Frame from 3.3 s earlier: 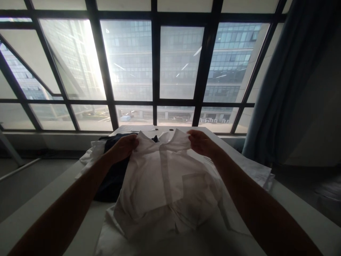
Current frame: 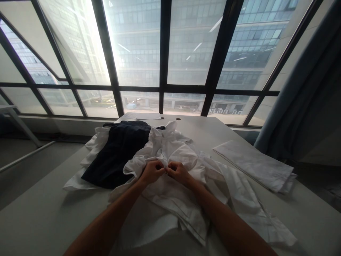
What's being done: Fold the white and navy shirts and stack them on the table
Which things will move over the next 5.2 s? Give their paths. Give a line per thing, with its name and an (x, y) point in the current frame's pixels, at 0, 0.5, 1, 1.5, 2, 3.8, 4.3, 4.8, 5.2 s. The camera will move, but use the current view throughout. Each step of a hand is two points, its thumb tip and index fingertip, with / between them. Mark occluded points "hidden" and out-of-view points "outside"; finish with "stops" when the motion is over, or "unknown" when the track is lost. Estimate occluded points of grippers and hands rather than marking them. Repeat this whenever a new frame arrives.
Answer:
white button-up shirt: (168, 188) (171, 187) (176, 187) (175, 199) (169, 238) hidden hidden (125, 153) (121, 148)
left hand: (166, 169)/(164, 171) (165, 169)/(164, 172) (166, 169)/(167, 171) (144, 189)/(149, 195) (166, 195)/(164, 194) (138, 151)/(137, 159) (129, 138)/(127, 137) (124, 121)/(115, 107) (156, 164)/(157, 152)
right hand: (165, 169)/(169, 172) (165, 169)/(168, 173) (168, 164)/(171, 167) (181, 154)/(179, 155) (168, 193)/(172, 188) (191, 177)/(192, 181) (200, 159)/(200, 155) (176, 122)/(182, 114) (241, 162)/(243, 162)

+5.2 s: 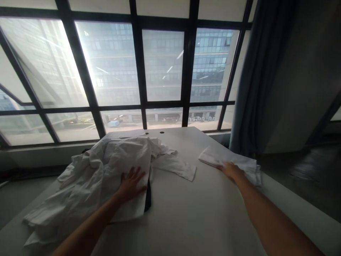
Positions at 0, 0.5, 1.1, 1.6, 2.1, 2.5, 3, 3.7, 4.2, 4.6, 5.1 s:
white button-up shirt: (104, 178) (96, 187) stops
white button-up shirt: (230, 161) (213, 183) (176, 208) (184, 223) (168, 203) (174, 222) (179, 239) (167, 229) (162, 215) (159, 240) (174, 238)
left hand: (145, 185)/(144, 172) (155, 175)/(153, 167) (174, 195)/(169, 193) unknown
right hand: (220, 166)/(222, 165) (207, 146)/(210, 156) (173, 166)/(177, 176) (208, 165)/(208, 173) (191, 195)/(186, 188) (205, 172)/(210, 177) (242, 177)/(242, 177) (179, 182)/(176, 182) (182, 134)/(185, 133) (176, 162)/(174, 165) (186, 202)/(176, 186)

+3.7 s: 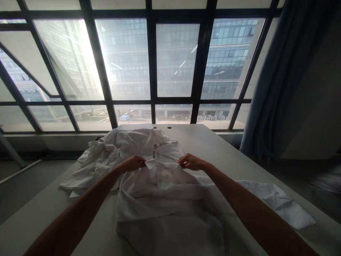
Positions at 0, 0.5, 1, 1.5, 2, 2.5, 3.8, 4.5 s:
white button-up shirt: (165, 199) (161, 176) (159, 194) (171, 208) (166, 199) (169, 200) (171, 202) (169, 208)
right hand: (180, 169)/(178, 169) (185, 125)/(187, 124) (178, 150)/(176, 152) (186, 188)/(178, 174) (199, 158)/(194, 153) (172, 171)/(175, 172) (176, 180)/(174, 182) (175, 188)/(174, 192)

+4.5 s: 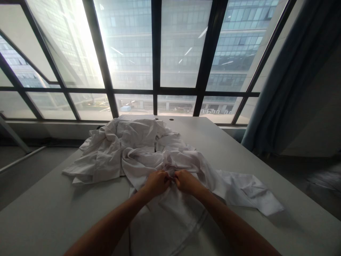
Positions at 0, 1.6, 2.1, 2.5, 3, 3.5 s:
white button-up shirt: (169, 196) (143, 145) (124, 144) (124, 144) (122, 143) (123, 148)
left hand: (169, 180)/(170, 182) (93, 99)/(91, 100) (135, 155)/(134, 143) (138, 163)/(137, 154) (132, 155)/(133, 153) (145, 154)/(145, 158)
right hand: (176, 178)/(175, 182) (192, 109)/(194, 110) (164, 152)/(170, 146) (179, 144)/(179, 139) (181, 147)/(181, 147) (201, 171)/(199, 166)

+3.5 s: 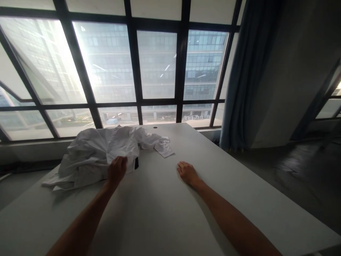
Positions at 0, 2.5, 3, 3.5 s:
white button-up shirt: (104, 155) (152, 177) (143, 192) (146, 197)
left hand: (126, 158)/(126, 163) (91, 148)/(92, 154) unknown
right hand: (178, 168)/(177, 164) (183, 161)/(182, 157) (167, 154)/(169, 154) (169, 166)/(168, 164)

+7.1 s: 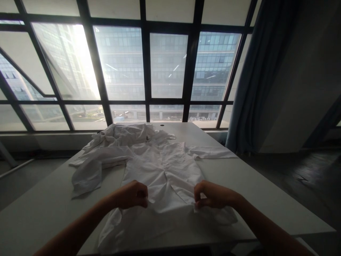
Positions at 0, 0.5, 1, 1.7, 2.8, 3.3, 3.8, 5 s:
left hand: (147, 206)/(144, 203) (173, 227)/(179, 228) (144, 190)/(148, 176) (140, 170)/(143, 168) unknown
right hand: (197, 209)/(197, 208) (180, 201)/(180, 201) (185, 175)/(185, 167) (191, 157)/(192, 157) (198, 156)/(200, 154) (198, 155)/(200, 154) (185, 147)/(184, 147) (173, 148)/(175, 145)

